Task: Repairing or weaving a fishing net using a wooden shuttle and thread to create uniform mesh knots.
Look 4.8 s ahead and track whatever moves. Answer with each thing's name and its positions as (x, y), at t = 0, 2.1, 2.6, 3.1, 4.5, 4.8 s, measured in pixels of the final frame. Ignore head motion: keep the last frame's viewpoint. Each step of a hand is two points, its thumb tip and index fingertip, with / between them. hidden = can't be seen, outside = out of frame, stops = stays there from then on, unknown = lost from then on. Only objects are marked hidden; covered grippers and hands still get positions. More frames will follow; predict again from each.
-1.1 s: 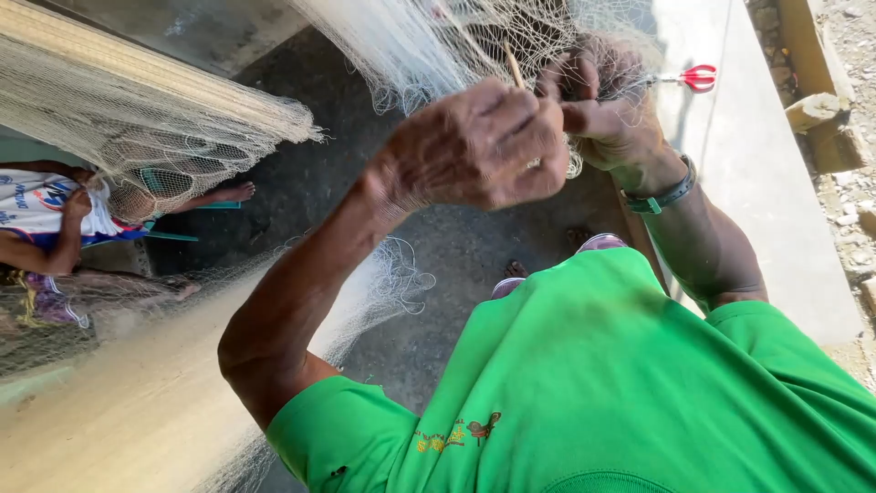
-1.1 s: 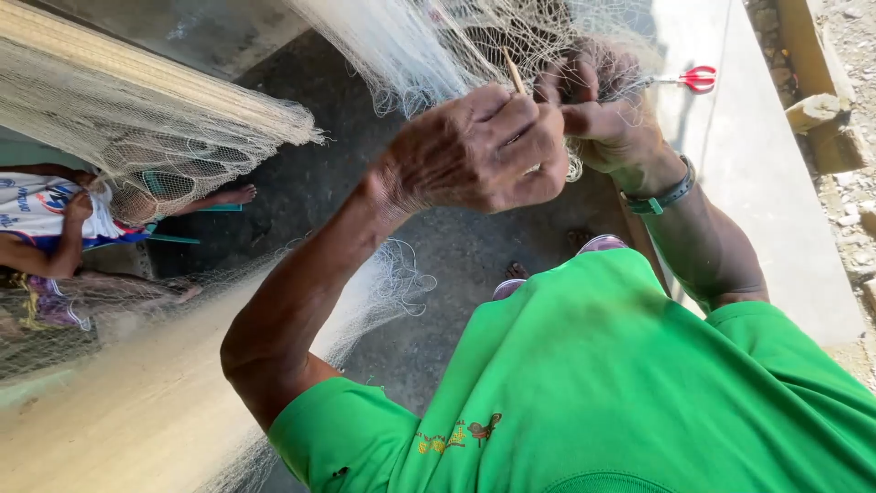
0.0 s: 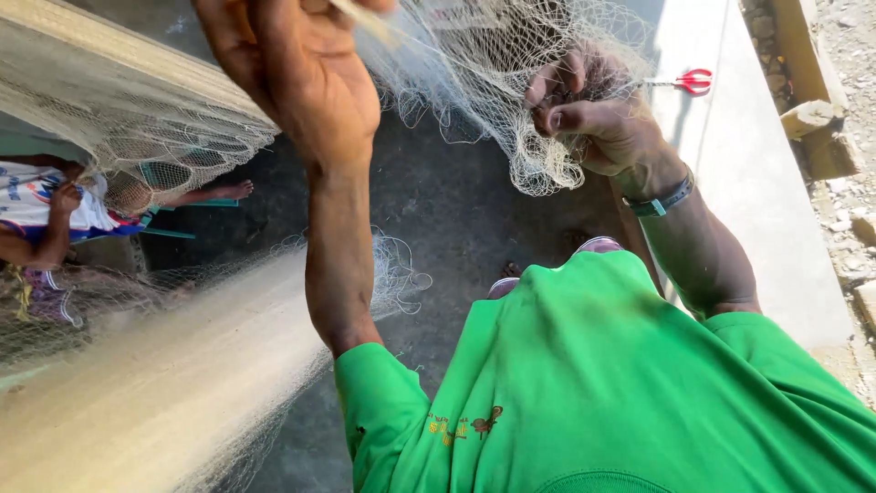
wooden netting shuttle: (364, 18) hidden (548, 304) hidden (530, 133) (576, 209)
white mesh fishing net: (513, 68) (486, 90) (486, 88) (484, 101) (477, 79) (476, 85)
right hand: (553, 124)/(579, 92) (536, 132)/(555, 103) (549, 130)/(555, 114) (595, 104)/(594, 108) (566, 97)/(553, 116) (560, 116)/(549, 99)

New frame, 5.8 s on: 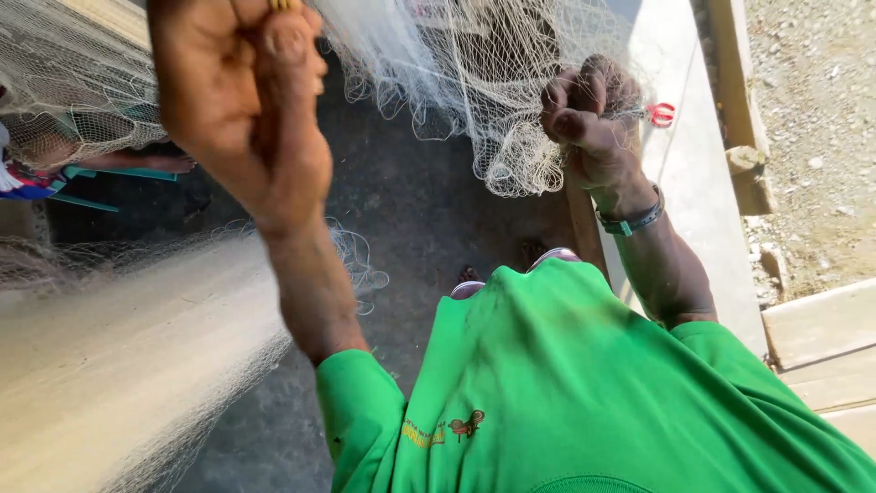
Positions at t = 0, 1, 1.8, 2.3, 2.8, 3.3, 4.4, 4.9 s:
wooden netting shuttle: (283, 4) (556, 113) (550, 204) (540, 181) (524, 220) (469, 200) (531, 180) (532, 182)
white mesh fishing net: (500, 79) (555, 39) (499, 68) (487, 66) (483, 71) (488, 77) (473, 84) (479, 82)
left hand: (282, 26)/(280, 28) (517, 76)/(525, 96) (544, 180)/(552, 175) (522, 141)/(536, 144) (499, 166)/(499, 148) (466, 203)/(473, 186) (518, 151)/(541, 145) (515, 146)/(541, 145)
right hand: (554, 124)/(557, 105) (596, 127)/(602, 106) (576, 109)/(591, 102) (558, 119)/(562, 108) (560, 119)/(565, 108) (570, 102)/(582, 84) (550, 125)/(539, 119) (544, 121)/(543, 109)

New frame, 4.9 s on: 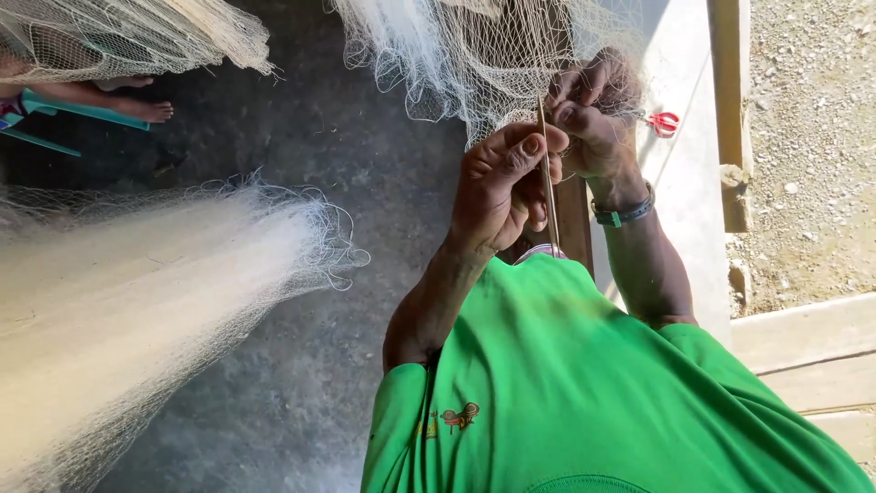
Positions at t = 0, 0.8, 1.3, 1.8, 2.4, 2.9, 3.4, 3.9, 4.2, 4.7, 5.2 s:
wooden netting shuttle: (547, 178) (522, 142) (543, 179) (544, 171) (528, 197) (524, 244) (574, 182) (541, 170) (550, 171) (540, 161) (507, 103)
white mesh fishing net: (500, 66) (502, 60) (497, 67) (491, 61) (494, 58) (503, 70) (501, 73) (499, 62) (502, 63) (500, 60) (500, 47)
left hand: (536, 139)/(561, 141) (508, 121)/(521, 122) (532, 147)/(537, 147) (531, 135)/(538, 135) (508, 138)/(513, 116) (522, 252)/(525, 245) (575, 197)/(573, 183) (535, 143)/(546, 137) (541, 138)/(552, 139) (527, 129)/(531, 132) (504, 104)/(505, 84)
right hand: (561, 116)/(561, 103) (559, 115)/(560, 100) (561, 110)/(568, 99) (558, 112)/(556, 103) (558, 111)/(559, 98) (579, 105)/(577, 88) (566, 123)/(579, 94) (563, 125)/(565, 119) (561, 131)/(565, 133) (549, 132)/(545, 142) (544, 124)/(548, 113)

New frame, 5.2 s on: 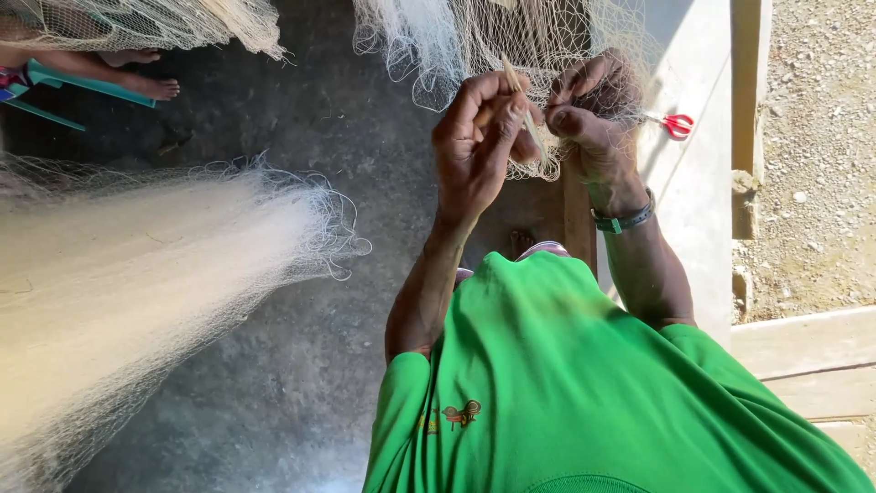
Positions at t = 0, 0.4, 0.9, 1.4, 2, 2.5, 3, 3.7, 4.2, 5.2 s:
wooden netting shuttle: (523, 104) (434, 131) (515, 230) (543, 238) (560, 208) (543, 199) (473, 233) (361, 233) (355, 231) (428, 105)
white mesh fishing net: (517, 44) (532, 57) (533, 61) (523, 75) (517, 73) (516, 69) (517, 59) (501, 77) (481, 69) (506, 50)
left hand: (520, 105)/(521, 84) (415, 140)/(419, 122) (505, 239)/(511, 229) (538, 238)/(545, 227) (560, 219)/(562, 212) (542, 211)/(549, 205) (470, 239)/(470, 225) (344, 245)/(350, 227) (346, 248)/(346, 225) (438, 142)/(440, 137)
right hand: (558, 125)/(562, 114) (605, 109)/(617, 83) (586, 111)/(599, 89) (569, 122)/(573, 105) (559, 132)/(549, 135) (562, 126)/(552, 131) (567, 113)/(570, 79) (536, 118)/(525, 101) (527, 82)/(519, 90) (527, 107)/(533, 80)

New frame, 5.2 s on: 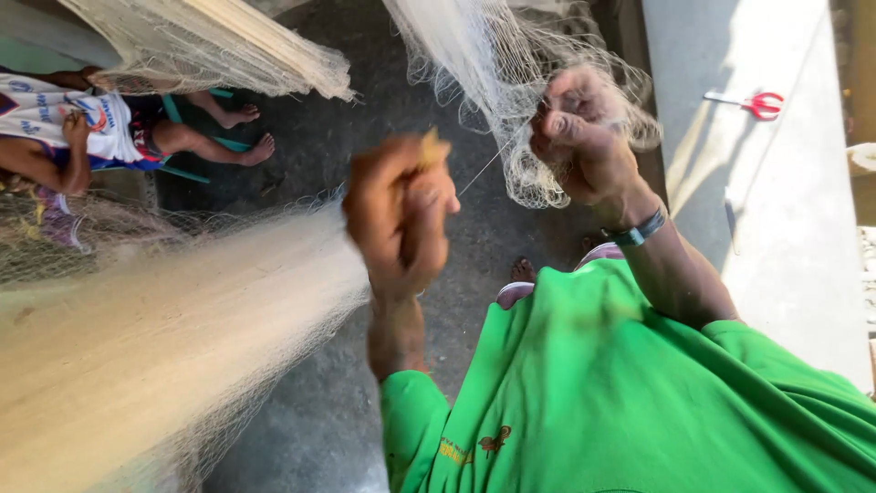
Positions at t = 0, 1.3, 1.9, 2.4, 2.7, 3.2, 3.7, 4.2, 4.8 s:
wooden netting shuttle: (430, 148) hidden (448, 243) (681, 308) (757, 287) (624, 185) (535, 115) (549, 123) (562, 234)
white mesh fishing net: (517, 79) (545, 102) (531, 77) (548, 67) (541, 60) (518, 55) (520, 65) (522, 47) (548, 70)
left hand: (441, 177)/(445, 172) (627, 2)/(594, 16) (485, 243)/(527, 251) (660, 323)/(705, 276) (734, 290)/(772, 262) (525, 112)/(509, 86) (533, 131)/(526, 101) (541, 128)/(543, 104) (555, 232)/(559, 231)
right hand: (543, 127)/(548, 102) (616, 110)/(597, 103) (592, 109)/(605, 119) (614, 113)/(624, 53) (619, 95)/(622, 86) (581, 116)/(580, 127) (574, 114)/(577, 126) (544, 128)/(543, 133) (572, 131)/(563, 124)

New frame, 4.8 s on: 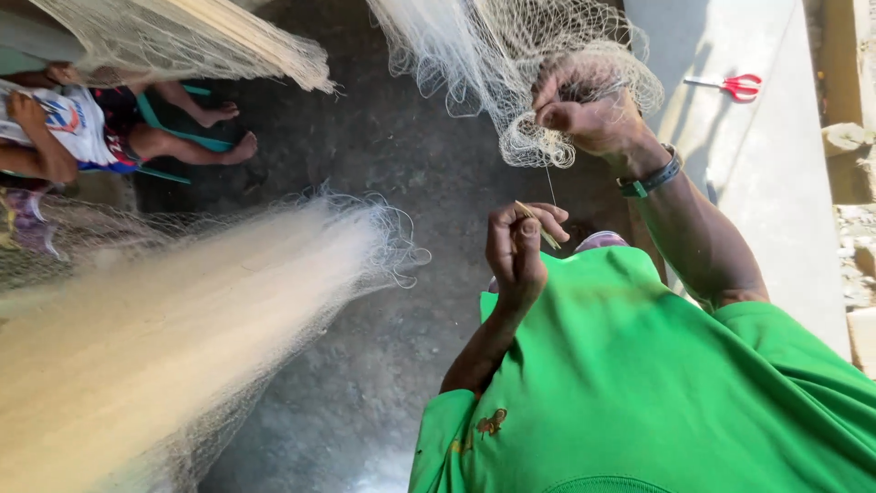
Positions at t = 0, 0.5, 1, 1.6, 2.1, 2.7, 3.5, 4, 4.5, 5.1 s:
wooden netting shuttle: (538, 225) (553, 212) (511, 121) (532, 123) (640, 233) (638, 260) (696, 217) (705, 179) (516, 46) (471, 56)
white mesh fishing net: (520, 62) (532, 47) (529, 62) (518, 47) (545, 43) (548, 34) (543, 38) (528, 44) (544, 59) (533, 37)
left hand: (530, 222)/(535, 221) (541, 224)/(549, 204) (478, 127)/(494, 130) (513, 121)/(511, 114) (627, 225)/(632, 209) (618, 242)/(633, 236) (677, 209)/(691, 198) (685, 187)/(703, 163) (506, 54)/(497, 27) (499, 54)/(501, 52)
right hand: (546, 121)/(537, 115) (655, 53)/(651, 55) (600, 76)/(586, 79) (587, 90)/(575, 84) (665, 50)/(634, 23) (599, 78)/(624, 56) (586, 88)/(612, 66) (577, 96)/(597, 68) (571, 95)/(582, 73) (553, 111)/(568, 93)

